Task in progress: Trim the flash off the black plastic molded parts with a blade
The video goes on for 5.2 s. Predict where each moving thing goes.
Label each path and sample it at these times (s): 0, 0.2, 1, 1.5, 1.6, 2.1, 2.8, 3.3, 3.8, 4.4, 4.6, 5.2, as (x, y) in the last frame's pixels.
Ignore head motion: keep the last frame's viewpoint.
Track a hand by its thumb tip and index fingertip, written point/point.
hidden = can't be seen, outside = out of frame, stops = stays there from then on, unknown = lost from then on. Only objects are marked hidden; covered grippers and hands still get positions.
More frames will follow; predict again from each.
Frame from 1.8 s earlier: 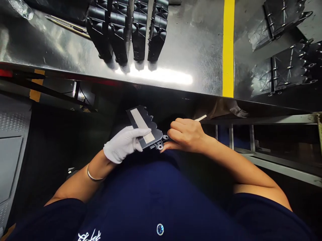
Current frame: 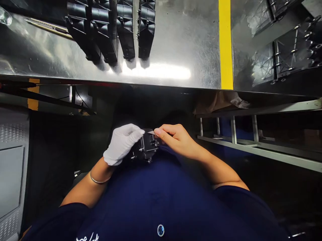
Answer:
black plastic molded housing: (145, 145) (145, 144) (144, 143) (144, 144) (144, 144) (145, 145) (144, 144) (144, 145) (145, 140) (140, 140) (140, 140) (144, 136)
slim metal trimming blade: (164, 135) (163, 134) (162, 134) (164, 135) (167, 135) (167, 140) (169, 137) (169, 137) (171, 133) (173, 126) (171, 129) (170, 137)
left hand: (144, 131)/(140, 136) (143, 130)/(139, 135) (142, 128)/(138, 135) (142, 128)/(139, 135) (142, 128)/(139, 135) (143, 130)/(139, 137) (141, 130)/(138, 136) (143, 129)/(139, 134) (142, 122)/(138, 134) (140, 114)/(142, 127) (140, 115)/(141, 128) (138, 118)/(138, 129)
right hand: (154, 130)/(162, 143) (155, 129)/(163, 141) (155, 129)/(162, 142) (155, 131)/(159, 142) (155, 131)/(159, 141) (156, 137)/(159, 146) (158, 137)/(162, 145) (150, 155)/(164, 148) (151, 142)/(164, 140) (158, 123)/(158, 125) (157, 126)/(157, 129) (159, 137)/(161, 145)

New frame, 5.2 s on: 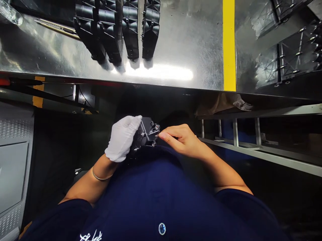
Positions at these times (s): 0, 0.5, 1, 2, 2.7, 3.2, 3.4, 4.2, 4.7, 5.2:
black plastic molded housing: (145, 135) (147, 136) (150, 113) (163, 0) stops
black plastic molded housing: (297, 56) (297, 56) (297, 56) (312, 50) (153, 108) (151, 107) (151, 107) (152, 104) stops
slim metal trimming blade: (171, 137) (175, 135) (167, 129) outside (200, 79) (192, 80) (193, 79) (196, 90) (198, 89) (194, 93)
left hand: (141, 117)/(140, 128) (141, 118)/(140, 128) (132, 92)/(141, 93) unknown
right hand: (160, 136)/(162, 145) (150, 152)/(169, 146) (153, 129)/(157, 110) (308, 55)/(311, 63) (182, 70)/(181, 75) (171, 73)/(175, 82) (171, 72)/(175, 81) (172, 89)/(176, 96) (173, 88)/(178, 95) (174, 90)/(176, 96)

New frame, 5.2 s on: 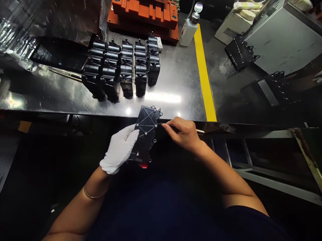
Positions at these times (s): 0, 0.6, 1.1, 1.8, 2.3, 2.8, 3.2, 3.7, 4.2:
black plastic molded housing: (145, 135) (147, 134) (146, 160) (119, 148) (115, 149) (111, 149) (116, 136) (93, 151) (90, 145)
slim metal trimming blade: (181, 128) (179, 139) (178, 142) (163, 151) (144, 166) (160, 150) (149, 151) (147, 153) (148, 159)
left hand: (139, 129)/(142, 125) (142, 130)/(143, 126) (140, 159)/(146, 155) (130, 151)/(126, 141) unknown
right hand: (164, 125)/(166, 128) (164, 129)/(164, 135) (163, 147)/(163, 140) (162, 141)/(157, 138) (137, 167)/(137, 165) (148, 149)/(149, 139) (137, 151)/(142, 140) (140, 152)/(138, 151) (146, 160)/(141, 156)

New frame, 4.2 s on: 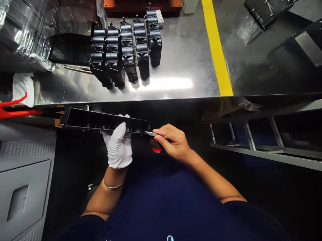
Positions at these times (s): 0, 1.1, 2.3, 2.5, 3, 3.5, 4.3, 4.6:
black plastic molded housing: (107, 123) (141, 153) (147, 152) (149, 149) (150, 136) (153, 138) (155, 149) (153, 147)
slim metal trimming blade: (159, 136) (174, 114) (181, 124) (175, 124) (187, 130) (187, 132) (179, 133) (181, 145)
left hand: (126, 121)/(117, 117) (147, 145)/(149, 139) (152, 145)/(154, 138) (151, 138)/(151, 133) (153, 148)/(142, 129) (157, 151)/(147, 133) (149, 154)/(154, 143) (150, 155)/(150, 137)
right hand: (157, 137)/(152, 134) (167, 115)/(165, 113) (161, 122)/(163, 130) (167, 121)/(163, 128) (163, 144)/(179, 139) (162, 148)/(180, 142) (171, 134)/(177, 141) (174, 155)/(189, 151)

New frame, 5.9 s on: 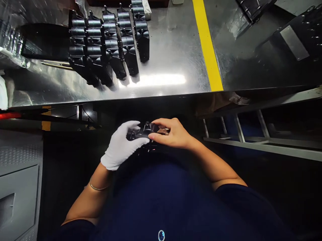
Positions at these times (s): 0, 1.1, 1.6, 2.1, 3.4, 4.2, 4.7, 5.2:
black plastic molded housing: (143, 136) (132, 133) (131, 134) (132, 135) (134, 137) (139, 141) (147, 120) (131, 132)
slim metal trimming blade: (164, 131) (161, 130) (160, 132) (161, 134) (165, 146) (177, 124) (182, 121) (170, 131)
left hand: (144, 136)/(136, 122) (131, 127)/(136, 125) (131, 131)/(134, 128) (129, 132)/(132, 127) (136, 141)/(140, 134) (136, 132)/(150, 135) (137, 136)/(137, 132) (137, 135)/(136, 128)
right hand: (151, 136)/(151, 129) (154, 129)/(154, 129) (156, 132)/(156, 135) (152, 136)/(152, 135) (153, 160)/(164, 151) (163, 133)/(163, 121) (167, 123)/(169, 112) (156, 132)/(159, 137)

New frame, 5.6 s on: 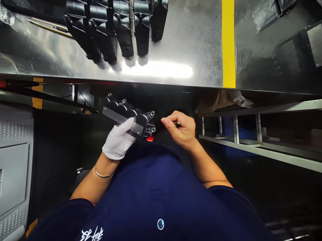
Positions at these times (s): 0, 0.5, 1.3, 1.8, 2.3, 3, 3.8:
black plastic molded housing: (129, 118) (137, 126) (138, 125) (140, 128) (140, 128) (143, 130) (142, 133)
slim metal trimming blade: (175, 124) (166, 137) (167, 124) (172, 116) (165, 117) (168, 131) (182, 121)
left hand: (133, 120)/(132, 109) (139, 131)/(143, 122) (139, 125)/(138, 120) (136, 121)/(140, 119) (136, 121)/(139, 120) (139, 125)/(143, 123) (139, 126)/(145, 123)
right hand: (161, 119)/(163, 123) (152, 153)/(161, 139) (155, 133)/(162, 129) (168, 118)/(165, 124) (161, 119)/(162, 124) (168, 128)/(170, 136) (166, 130)/(179, 133)

